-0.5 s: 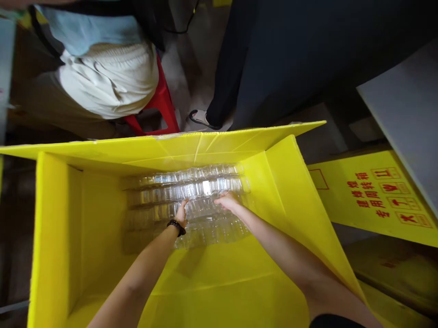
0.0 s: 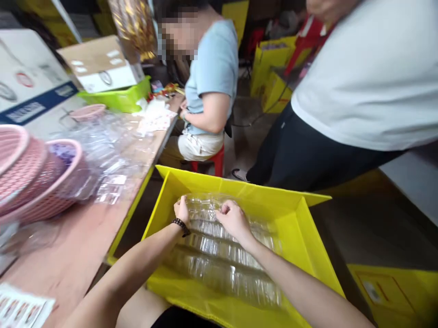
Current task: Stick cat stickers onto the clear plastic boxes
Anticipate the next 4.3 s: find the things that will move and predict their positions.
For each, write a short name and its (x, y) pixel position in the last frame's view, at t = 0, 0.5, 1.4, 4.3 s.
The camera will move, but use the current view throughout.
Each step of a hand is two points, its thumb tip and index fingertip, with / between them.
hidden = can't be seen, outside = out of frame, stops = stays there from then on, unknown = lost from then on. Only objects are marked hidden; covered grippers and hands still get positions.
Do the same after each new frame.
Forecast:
clear plastic box: (204, 211) outside outside hidden
right hand: (218, 212)/(224, 214) outside/(25, 292) outside/(7, 264) outside

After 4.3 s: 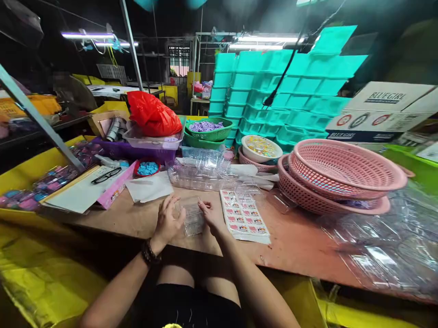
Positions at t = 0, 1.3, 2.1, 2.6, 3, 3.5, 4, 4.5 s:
clear plastic box: (192, 219) (201, 225) stops
sheet of cat stickers: (243, 215) (239, 241) (211, 298) (203, 314) (201, 309) (196, 301) (203, 301) (200, 281)
cat sticker: hidden hidden hidden hidden hidden hidden (209, 270) (235, 287)
left hand: (186, 207)/(183, 196) (239, 226)/(240, 223) (214, 277)/(211, 279) (219, 286)/(218, 287) (213, 281)/(212, 281) (217, 271)/(206, 278) (212, 271)/(202, 277) (223, 262)/(216, 260)

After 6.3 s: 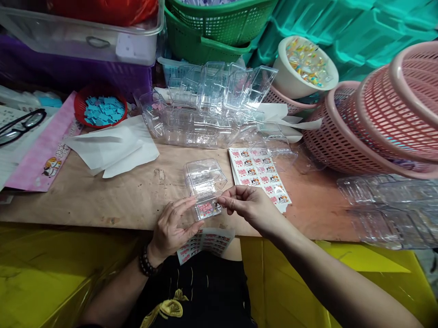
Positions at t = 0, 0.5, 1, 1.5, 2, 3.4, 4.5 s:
clear plastic box: (207, 204) (207, 205) (208, 206) (210, 206) (211, 227) (133, 182) (133, 182)
sheet of cat stickers: (205, 244) (205, 244) (205, 244) (205, 244) (205, 244) (228, 250) (222, 253)
cat sticker: (208, 209) (208, 208) (210, 209) (212, 210) (210, 224) (129, 176) (129, 176)
left hand: (201, 218)/(196, 201) (200, 218)/(196, 201) (199, 218)/(203, 206) (199, 217)/(205, 208) (187, 224)/(194, 221) (225, 264)/(223, 257) (227, 269)/(221, 259)
right hand: (212, 199)/(223, 202) (211, 199)/(223, 202) (211, 200)/(222, 201) (215, 197)/(233, 195) (229, 226)/(231, 216) (239, 269)/(236, 261) (232, 270)/(231, 261)

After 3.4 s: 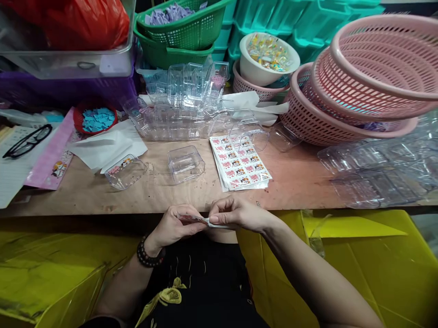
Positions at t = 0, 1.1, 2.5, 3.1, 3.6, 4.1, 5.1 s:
sheet of cat stickers: (216, 224) (210, 227) (201, 216) stops
cat sticker: hidden hidden (198, 160) (183, 165) (182, 165) (183, 165) (189, 167)
left hand: (205, 227)/(205, 223) (205, 229)/(203, 226) (179, 174)/(176, 163) (179, 182)/(172, 166) (179, 182)/(170, 165) (179, 181)/(175, 165) (179, 181)/(183, 168)
right hand: (209, 222)/(214, 223) (206, 226)/(211, 225) (207, 156)/(217, 160) (186, 156)/(199, 164) (184, 157)/(198, 163) (185, 159)/(198, 163) (183, 154)/(197, 158)

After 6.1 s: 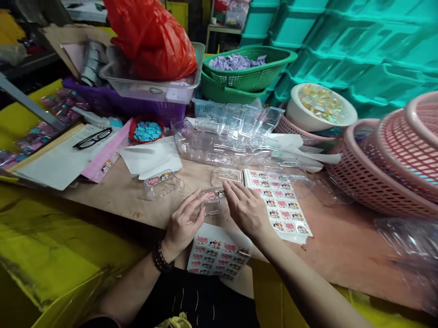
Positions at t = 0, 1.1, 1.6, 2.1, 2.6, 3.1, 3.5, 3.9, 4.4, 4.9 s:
clear plastic box: (214, 201) (159, 185) stops
clear plastic box: (227, 178) (223, 205) (229, 196) (229, 196) (229, 196) (229, 196) (229, 196) (229, 196) (227, 202) (228, 219)
sheet of cat stickers: (219, 253) (219, 254) (216, 246) (220, 262) (215, 260) (217, 264) (219, 267) (226, 275) (221, 274) (221, 274)
cat sticker: (214, 195) (158, 181) stops
cat sticker: hidden hidden hidden hidden hidden hidden hidden (264, 237) (266, 236) (250, 239)
left hand: (200, 208)/(206, 194) (203, 238)/(197, 232) (209, 236)/(197, 223) (212, 253)/(212, 225) (217, 253)/(218, 252) (219, 253)/(217, 250) (215, 253)/(212, 255) (206, 260)/(206, 245) (214, 193)/(219, 185) (218, 226)/(222, 203)
right hand: (226, 199)/(213, 184) (231, 207)/(228, 191) (222, 251)/(218, 220) (227, 273)/(216, 249) (222, 257)/(219, 249) (223, 252)/(220, 253) (231, 255)/(220, 253) (267, 245)/(266, 244) (273, 241)/(279, 219) (255, 237)/(249, 234)

